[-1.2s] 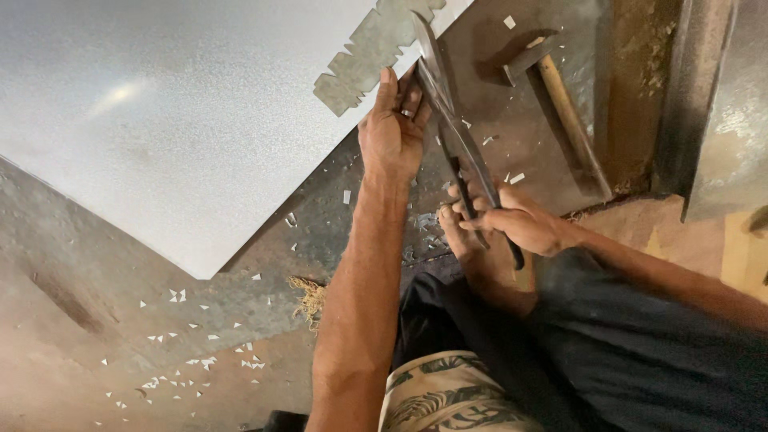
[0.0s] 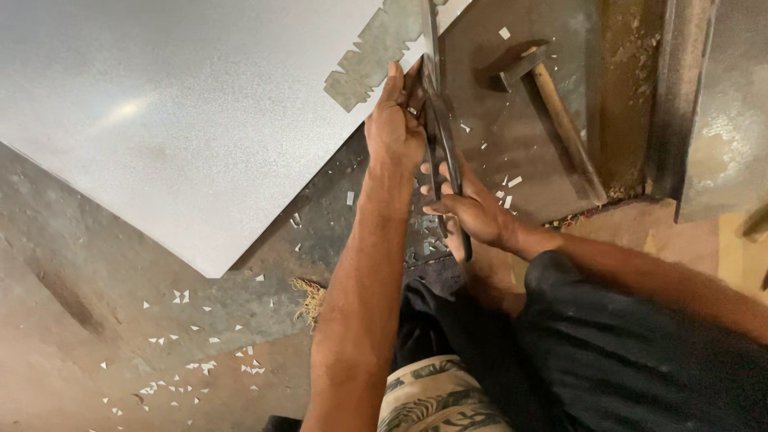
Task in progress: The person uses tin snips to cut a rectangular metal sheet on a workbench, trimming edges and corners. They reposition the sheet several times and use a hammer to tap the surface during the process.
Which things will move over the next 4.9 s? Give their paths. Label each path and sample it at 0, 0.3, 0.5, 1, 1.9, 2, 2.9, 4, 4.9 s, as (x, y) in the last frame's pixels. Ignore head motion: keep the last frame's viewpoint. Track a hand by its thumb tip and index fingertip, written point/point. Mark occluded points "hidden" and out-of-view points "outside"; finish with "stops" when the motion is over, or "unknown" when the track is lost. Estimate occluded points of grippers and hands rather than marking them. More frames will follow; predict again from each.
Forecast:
long dark tin snips: (439, 114) (439, 112) (438, 111) (441, 106) (475, 157) (442, 165) (423, 169) (415, 182) (417, 188)
large silver metal sheet: (204, 106) (201, 109) (204, 107) (209, 106) (185, 206) (189, 211) (224, 223) (220, 224) (295, 211)
notched gray metal template: (379, 49) (377, 50) (379, 47) (380, 45) (269, 191) (269, 192) (273, 195) (272, 196) (308, 198)
left hand: (390, 71)/(408, 65) (391, 67)/(410, 62) (393, 61)/(410, 54) (394, 59)/(424, 52) (262, 215)/(274, 219) stops
right hand: (435, 206)/(429, 167) (438, 193)/(428, 167) (435, 197)/(432, 160) (429, 191)/(421, 161) (572, 167)/(545, 152) (542, 172)/(521, 162) (504, 173)/(480, 152) (492, 183)/(496, 179) (500, 202)/(474, 177)

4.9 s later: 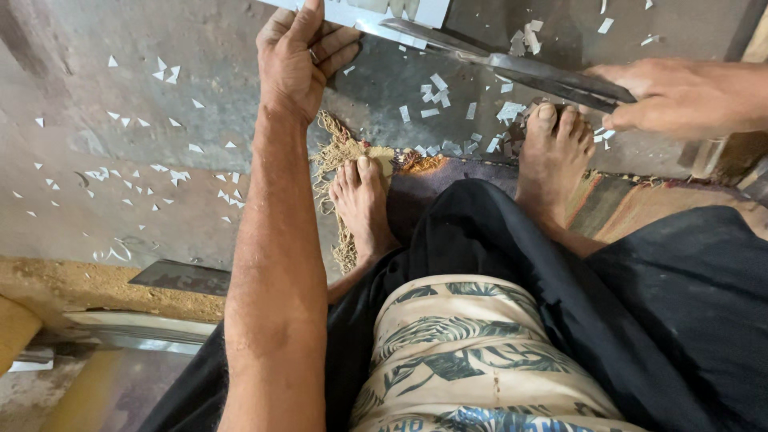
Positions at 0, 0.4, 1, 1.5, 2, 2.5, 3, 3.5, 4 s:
long dark tin snips: (506, 65) (508, 58) (501, 60) (493, 67) (498, 93) (483, 65) (482, 64) (478, 66) (534, 59)
large silver metal sheet: (354, 14) (344, 10) (340, 9) outside outside outside outside outside outside
notched gray metal template: (378, 4) outside outside outside outside outside outside outside outside
left hand: (310, 2)/(323, 10) (312, 0)/(325, 15) outside/(323, 15) outside/(323, 11) outside/(322, 13) (311, 0)/(323, 14) (311, 1)/(325, 11) outside/(320, 10) outside/(437, 10)
right hand: (601, 123)/(583, 81) (611, 117)/(587, 89) (578, 103)/(603, 111) (592, 113)/(583, 100) (607, 157)/(566, 94) (587, 124)/(551, 89) (573, 119)/(572, 114) (566, 108)/(567, 103) (584, 130)/(587, 139)

